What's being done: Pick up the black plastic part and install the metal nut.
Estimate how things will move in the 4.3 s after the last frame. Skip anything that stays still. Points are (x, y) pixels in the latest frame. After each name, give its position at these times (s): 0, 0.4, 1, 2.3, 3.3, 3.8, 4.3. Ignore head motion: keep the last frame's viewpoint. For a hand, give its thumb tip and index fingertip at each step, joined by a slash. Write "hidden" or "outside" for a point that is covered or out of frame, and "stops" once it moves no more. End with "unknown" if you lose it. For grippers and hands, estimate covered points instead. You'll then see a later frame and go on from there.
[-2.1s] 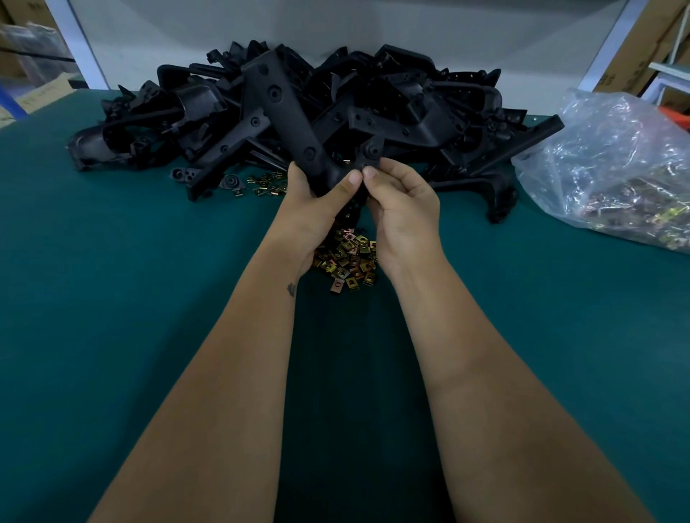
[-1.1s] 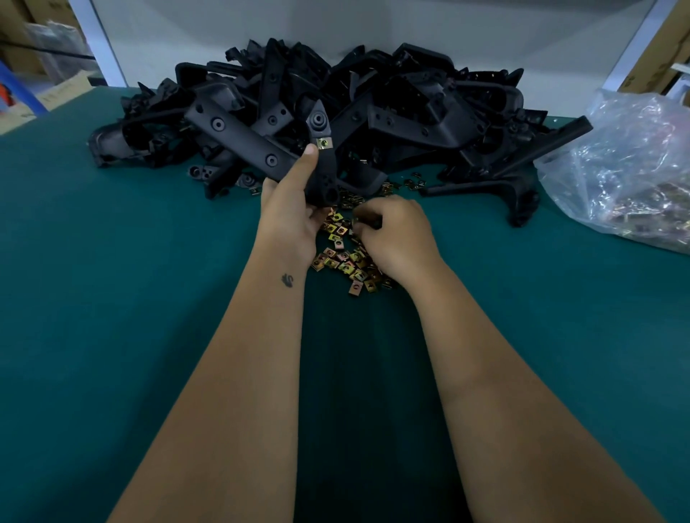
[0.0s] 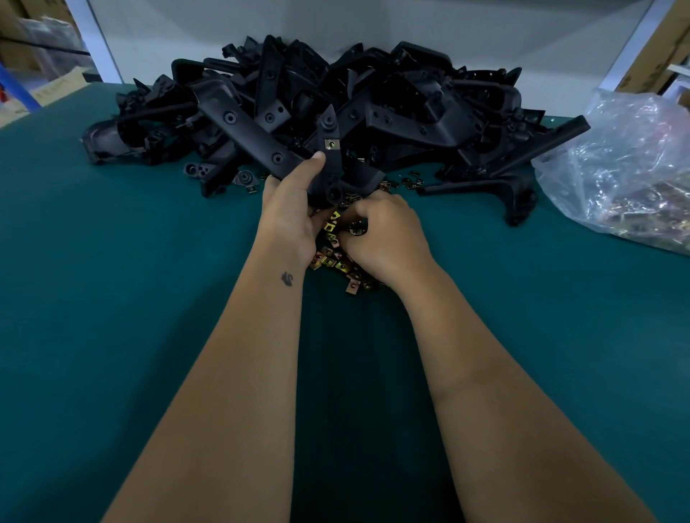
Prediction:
black plastic bracket: (278, 157) (278, 157) (278, 157) (307, 151) (320, 142) (314, 145) (319, 139)
brass clip nut: (332, 143) (332, 145) (332, 144) (362, 140) (382, 145) (375, 145) (381, 143)
left hand: (321, 160)/(312, 162) (320, 160)/(311, 163) (322, 160)/(312, 162) (348, 181)/(343, 162) (364, 184)/(349, 155) stops
right hand: (341, 229)/(338, 220) (357, 214)/(347, 214) (347, 217)/(343, 207) (372, 177)/(365, 182) (377, 182)/(376, 188) (370, 184)/(372, 192) (371, 181)/(372, 189)

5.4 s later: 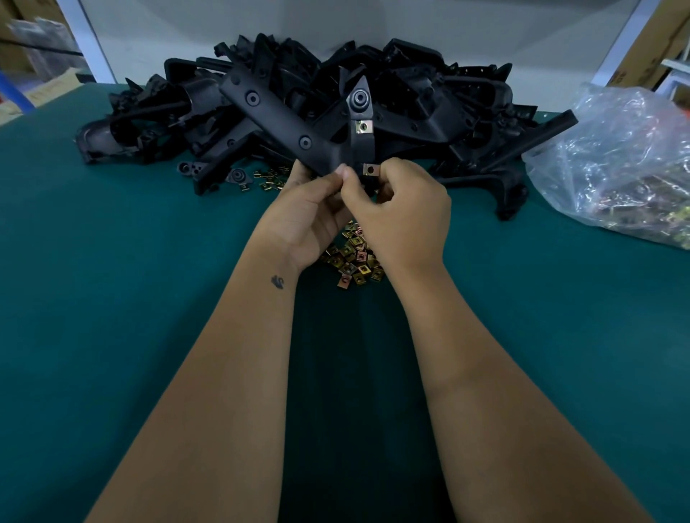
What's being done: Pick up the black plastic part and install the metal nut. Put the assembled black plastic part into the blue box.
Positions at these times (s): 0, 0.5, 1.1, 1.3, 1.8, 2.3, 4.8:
black plastic bracket: (305, 142) (308, 143) (299, 145) (304, 146) (318, 151) (318, 129) hidden
brass clip nut: (363, 126) (368, 130) (362, 129) (366, 137) (385, 154) (389, 138) hidden
left hand: (348, 171)/(347, 143) (352, 173)/(350, 145) (344, 175)/(342, 144) (345, 179)/(344, 147) (355, 192)/(360, 158) (345, 162)/(351, 141) (337, 219)/(354, 209)
right hand: (348, 167)/(379, 201) (352, 171)/(376, 202) (348, 165)/(362, 173) (356, 167)/(364, 178) (362, 166)/(365, 183) (359, 176)/(365, 173) (389, 212)/(381, 202)

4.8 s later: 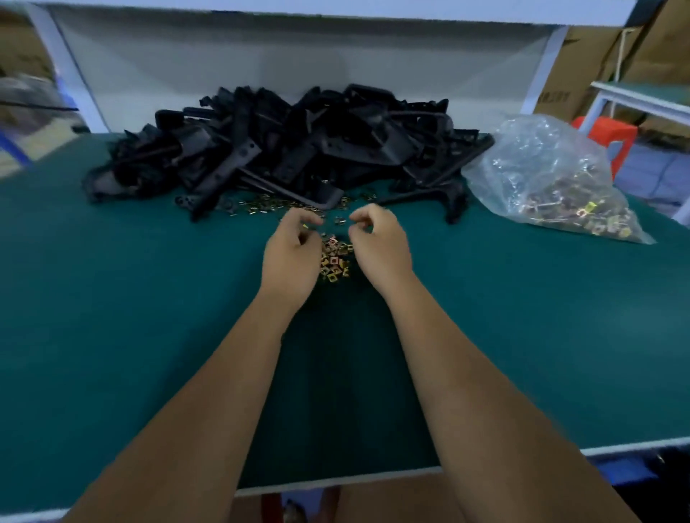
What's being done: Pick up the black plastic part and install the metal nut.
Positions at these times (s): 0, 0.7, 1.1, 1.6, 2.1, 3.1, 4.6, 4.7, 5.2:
black plastic bracket: (302, 198) (302, 198) (288, 200) (278, 183) (231, 200) (258, 185) (284, 178) (285, 178) (279, 177)
left hand: (311, 231)/(324, 222) (286, 221)/(294, 219) (292, 222)/(295, 213) (302, 190)/(301, 181) (258, 202)/(248, 188) (283, 194)/(278, 178) (314, 184)/(325, 200) (314, 184)/(326, 198) (310, 182)/(317, 179)
right hand: (354, 224)/(347, 216) (334, 191)/(322, 189) (320, 200)/(318, 186) (322, 205)/(325, 196) (305, 235)/(308, 220) (331, 203)/(332, 189) (325, 196)/(316, 184) (323, 199)/(315, 190) (345, 195)/(340, 193)

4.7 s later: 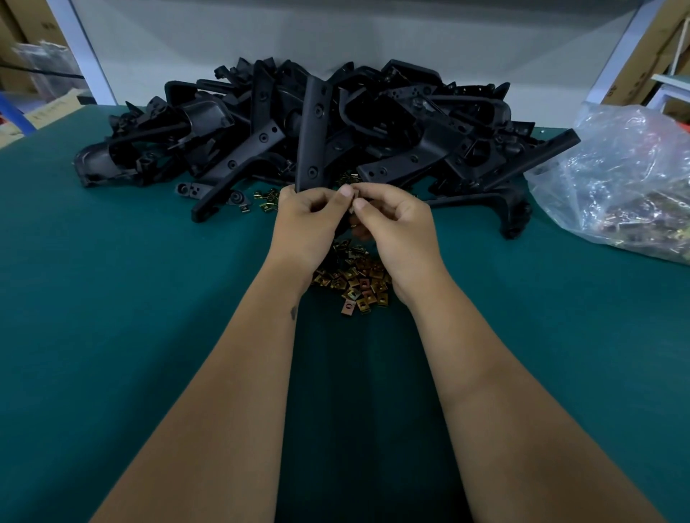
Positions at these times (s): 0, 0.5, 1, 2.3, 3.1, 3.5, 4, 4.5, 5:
black plastic bracket: (313, 173) (304, 171) (294, 174) (317, 174) (320, 173) (319, 174) (320, 170) (311, 169) (321, 169)
brass clip nut: (355, 195) (378, 193) (367, 192) (376, 190) (383, 187) (381, 190) (376, 179) (371, 168) (385, 187)
left hand: (347, 181)/(361, 200) (343, 178)/(351, 175) (332, 190)/(336, 170) (364, 203)/(368, 179) (374, 208)/(361, 175) (374, 209)/(363, 178) (377, 205)/(370, 170) (365, 188)/(367, 160) (371, 209)/(377, 177)
right hand: (357, 201)/(348, 188) (385, 197)/(379, 195) (370, 197)/(368, 191) (375, 194)/(378, 182) (380, 195)/(389, 186) (379, 195)/(388, 188) (372, 189)/(385, 180) (394, 179)/(371, 175) (365, 181)/(362, 206)

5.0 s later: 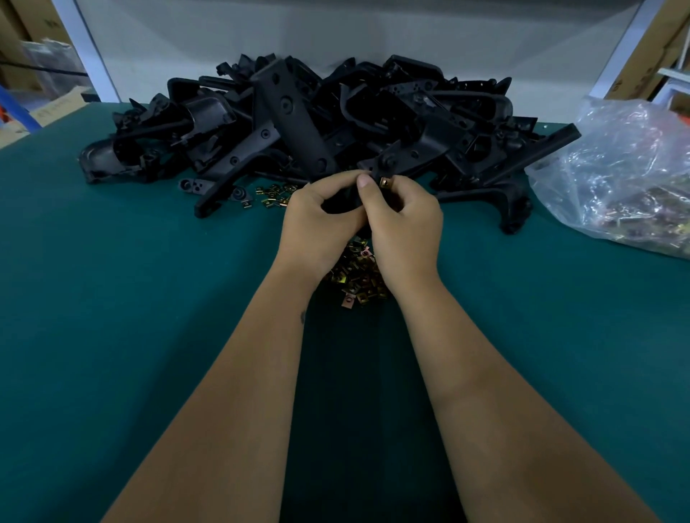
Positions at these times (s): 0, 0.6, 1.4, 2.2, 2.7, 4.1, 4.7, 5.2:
black plastic bracket: (321, 164) (286, 163) (253, 179) (285, 172) (286, 171) (300, 169) (290, 167) (287, 169)
brass clip nut: (385, 182) (348, 163) (303, 151) (333, 146) (341, 153) (362, 167) (352, 157) (349, 157)
brass clip nut: hidden hidden hidden (365, 179) (360, 187) hidden (362, 193) (358, 195)
left hand: (371, 204)/(377, 172) (346, 184)/(338, 159) (308, 173)/(299, 159) (332, 184)/(334, 151) (336, 197)/(340, 155) (353, 210)/(355, 168) (341, 199)/(347, 164) (336, 200)/(341, 164)
right hand: (365, 176)/(362, 201) (373, 180)/(359, 192) (333, 235)/(331, 230) (369, 189)/(368, 174) (363, 193)/(358, 179) (353, 207)/(362, 201) (348, 195)/(348, 192) (344, 192)/(347, 201)

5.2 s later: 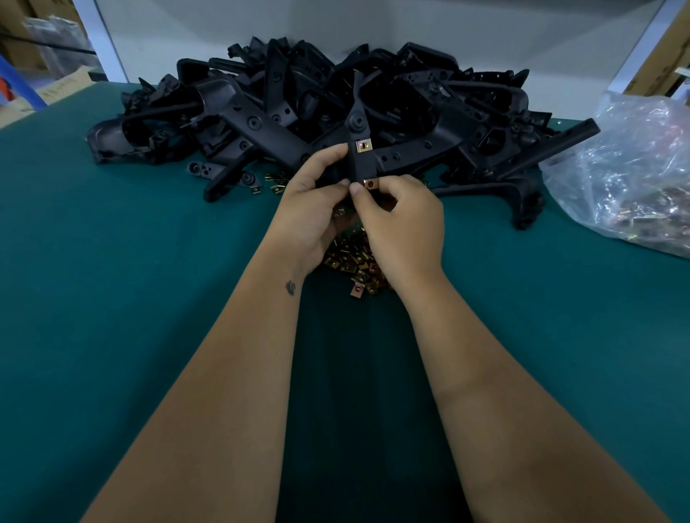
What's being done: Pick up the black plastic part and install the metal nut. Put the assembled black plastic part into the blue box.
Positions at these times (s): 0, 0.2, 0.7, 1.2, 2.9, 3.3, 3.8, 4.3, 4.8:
black plastic bracket: (300, 154) (300, 154) (297, 153) (302, 160) outside hidden hidden hidden hidden
brass clip nut: (363, 145) (364, 145) (366, 145) (366, 157) outside hidden hidden hidden hidden
brass clip nut: (371, 183) (371, 184) (373, 183) (378, 193) outside hidden hidden hidden hidden
left hand: (347, 189)/(354, 152) (347, 191)/(356, 154) (349, 188)/(356, 152) (346, 194)/(361, 162) outside outside outside (515, 283)/(553, 283) (329, 216)/(351, 216)
right hand: (356, 180)/(359, 189) (356, 181)/(358, 190) (361, 183)/(363, 201) (360, 195)/(371, 212) unknown

